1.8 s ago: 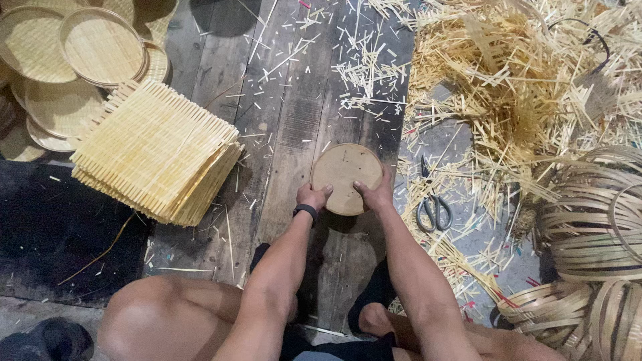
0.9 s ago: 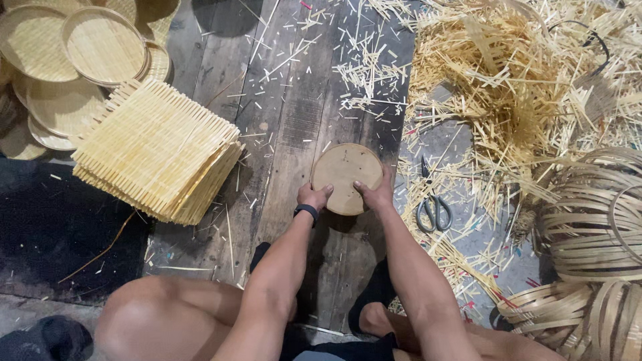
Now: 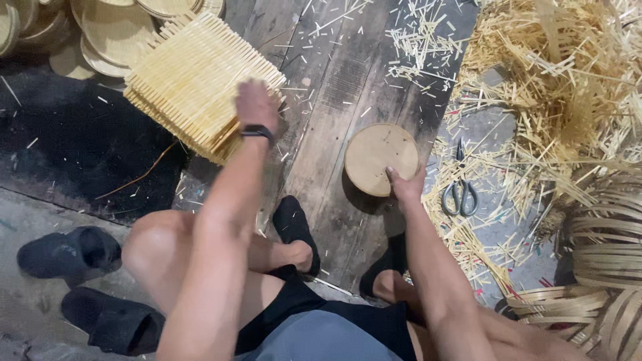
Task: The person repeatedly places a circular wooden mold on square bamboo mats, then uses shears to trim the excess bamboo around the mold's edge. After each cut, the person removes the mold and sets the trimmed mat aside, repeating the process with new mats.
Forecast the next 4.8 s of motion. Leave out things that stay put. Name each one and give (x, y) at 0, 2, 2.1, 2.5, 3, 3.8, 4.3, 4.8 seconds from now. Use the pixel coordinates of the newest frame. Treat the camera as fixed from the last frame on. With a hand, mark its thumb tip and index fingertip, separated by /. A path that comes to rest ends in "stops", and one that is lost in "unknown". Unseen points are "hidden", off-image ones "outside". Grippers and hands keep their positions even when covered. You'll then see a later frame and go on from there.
woven bamboo mat: (201, 80) (366, 170) (362, 172) (370, 176) stops
thin bamboo hoop: outside outside outside outside (486, 165) (404, 164) (371, 173) (368, 177)
left hand: (261, 92)/(255, 77) (330, 166)/(320, 160) (327, 167)/(317, 159) (344, 154)/(335, 133) (416, 126)/(426, 129) (351, 123)/(353, 144) (333, 158)/(332, 149) (327, 166)/(325, 158)
right hand: (388, 170)/(415, 161) (480, 190)/(477, 189) (541, 207)/(561, 207) outside (570, 148)/(531, 149) (477, 157)/(460, 169) (409, 184)/(414, 180) (404, 187)/(408, 183)

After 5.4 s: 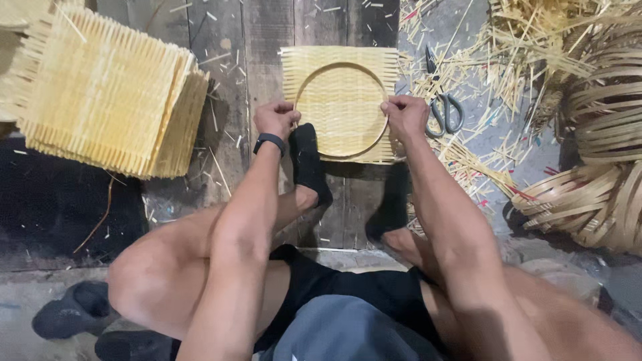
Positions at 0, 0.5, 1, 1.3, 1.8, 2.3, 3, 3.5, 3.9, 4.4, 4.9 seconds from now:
round wooden mold: hidden hidden hidden hidden hidden hidden hidden hidden hidden (356, 95) (364, 82)
woven bamboo mat: (341, 104) (341, 104) (351, 100) (349, 100) (346, 111) (343, 116) (343, 124) (343, 125) (350, 112) (349, 95) (364, 74)
thin bamboo hoop: (341, 109) (344, 114) (348, 103) (347, 104) (348, 104) (344, 111) (344, 118) (344, 120) (350, 114) (357, 97) (366, 78)
left hand: (296, 116)/(292, 108) (299, 116)/(293, 108) (340, 67)/(338, 68) (338, 67)/(336, 66) (340, 62)/(337, 69) (338, 69)/(329, 79) (318, 90)/(304, 83) (307, 99)/(307, 102) (346, 81)/(335, 66) (343, 143)/(346, 134) (305, 83)/(303, 71)
right hand: (385, 105)/(389, 99) (379, 109)/(385, 92) (322, 154)/(322, 129) (321, 149)/(320, 128) (353, 59)/(354, 60) (366, 75)/(363, 84) (320, 69)/(330, 83) (316, 67)/(333, 81) (458, 64)/(471, 61) (366, 115)/(374, 67) (357, 114)/(369, 61)

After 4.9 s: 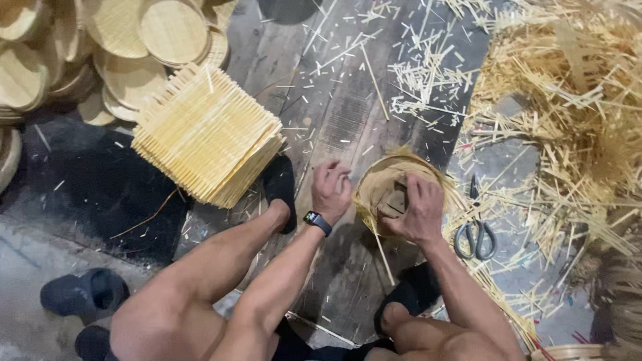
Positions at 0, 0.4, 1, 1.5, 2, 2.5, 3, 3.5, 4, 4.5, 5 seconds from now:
round wooden mold: (397, 195) (394, 197) (393, 214) (391, 200) (393, 205) (396, 205) (395, 207) (400, 213) (399, 218) stops
woven bamboo mat: (399, 189) (396, 194) (392, 212) (390, 200) (390, 204) (395, 204) (395, 207) (399, 212) (397, 217) stops
thin bamboo hoop: (399, 195) (396, 198) (392, 216) (390, 203) (392, 206) (395, 206) (395, 207) (400, 213) (398, 218) stops
black metal shears: (475, 226) (475, 226) (469, 227) (451, 241) (429, 224) (436, 234) (437, 224) (449, 229) (439, 221) (433, 212) (430, 218)
left hand: (347, 181)/(348, 172) (347, 180)/(348, 172) (405, 235)/(386, 193) (408, 222)/(402, 188) (401, 229)/(385, 186) (412, 222)/(375, 187) (407, 229)/(382, 186) (401, 239)/(392, 190) (389, 242)/(401, 194) (381, 242)/(406, 200) (399, 243)/(394, 195)
right hand: (383, 219)/(406, 180) (379, 211)/(399, 183) (459, 252)/(483, 249) (440, 258)/(451, 263) (418, 229)/(419, 244) (431, 247)/(449, 245) (441, 237)/(455, 240) (447, 239)/(462, 238) (440, 232)/(458, 229) (437, 227)/(454, 223) (432, 232)/(452, 232)

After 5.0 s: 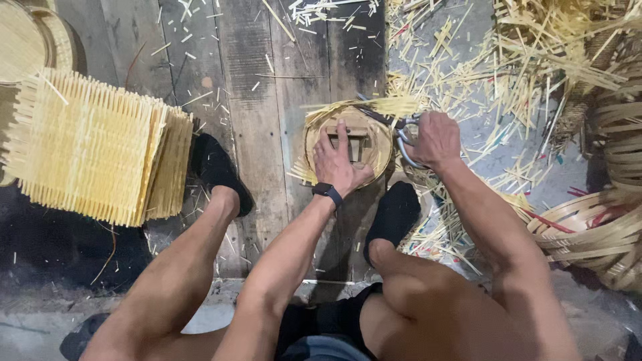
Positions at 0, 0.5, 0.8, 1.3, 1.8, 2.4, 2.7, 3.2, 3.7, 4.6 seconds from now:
black metal shears: (395, 124) (399, 131) (406, 141) (395, 123) (404, 120) (389, 119) (402, 125) (390, 124) (395, 122) (471, 106)
left hand: (365, 169)/(340, 118) (365, 167)/(341, 115) (368, 165)/(334, 119) (361, 179)/(356, 124) (362, 173)/(354, 125) (360, 181)/(361, 137) (352, 185)/(363, 147) (372, 161)/(332, 123) (364, 176)/(355, 126) (349, 139)/(334, 105)
right hand: (404, 138)/(427, 128) (409, 147)/(432, 129) (418, 158)/(430, 155) (413, 138)/(430, 134) (417, 134)/(430, 126) (404, 133)/(420, 119) (414, 133)/(428, 126) (404, 138)/(425, 121) (413, 136)/(428, 118) (453, 128)/(486, 122)

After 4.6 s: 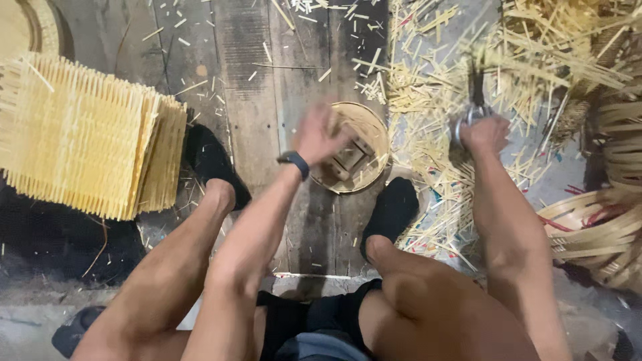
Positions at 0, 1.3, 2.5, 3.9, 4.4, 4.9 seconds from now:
round wooden mold: (347, 149) (325, 171) (297, 178) (276, 277) (352, 240) (299, 196)
woven bamboo mat: (347, 147) (341, 155) (329, 142) (325, 125) (296, 118) outside
thin bamboo hoop: (347, 147) (341, 155) (329, 142) (326, 125) (296, 118) outside
left hand: (348, 134)/(334, 97) (314, 130)/(309, 129) (334, 163)/(337, 159) (302, 100)/(312, 90) (278, 126)/(279, 118) (331, 114)/(332, 115)
right hand: (455, 122)/(488, 117) (392, 146)/(392, 148) (377, 147)/(382, 144) (384, 139)/(383, 118) (433, 158)/(424, 138) (399, 135)/(376, 121)

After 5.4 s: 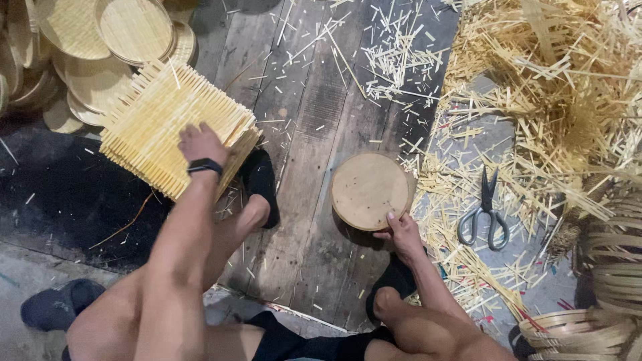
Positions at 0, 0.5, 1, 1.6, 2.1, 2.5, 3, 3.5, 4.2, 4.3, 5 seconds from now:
woven bamboo mat: (177, 126) (166, 115) (184, 120) (183, 117) (356, 142) (370, 195) (360, 195) (354, 192) stops
bundle of bamboo hoops: (580, 336) (580, 336) (580, 336) (580, 336) (580, 336) (580, 336) (580, 336) outside (560, 270) (567, 269) (566, 275)
red plastic tie: (530, 320) (530, 320) (530, 320) (530, 320) (530, 320) (530, 320) (530, 320) (530, 320) (530, 320) (530, 320) (618, 253)
left hand: (235, 145)/(209, 126) (216, 135)/(213, 136) (230, 172)/(202, 152) (210, 161)/(202, 143) (320, 191)/(332, 183) (331, 200)/(317, 182) (323, 194)/(318, 190) (321, 189)/(319, 183) stops
right hand: (390, 213)/(383, 212) (404, 218)/(394, 221) (404, 221)/(394, 223) (403, 224)/(394, 225) (430, 211)/(407, 208) (401, 215)/(402, 213) (426, 218)/(436, 215) (605, 349)/outside (472, 250)/(495, 238) (476, 245)/(504, 235) (641, 316)/outside

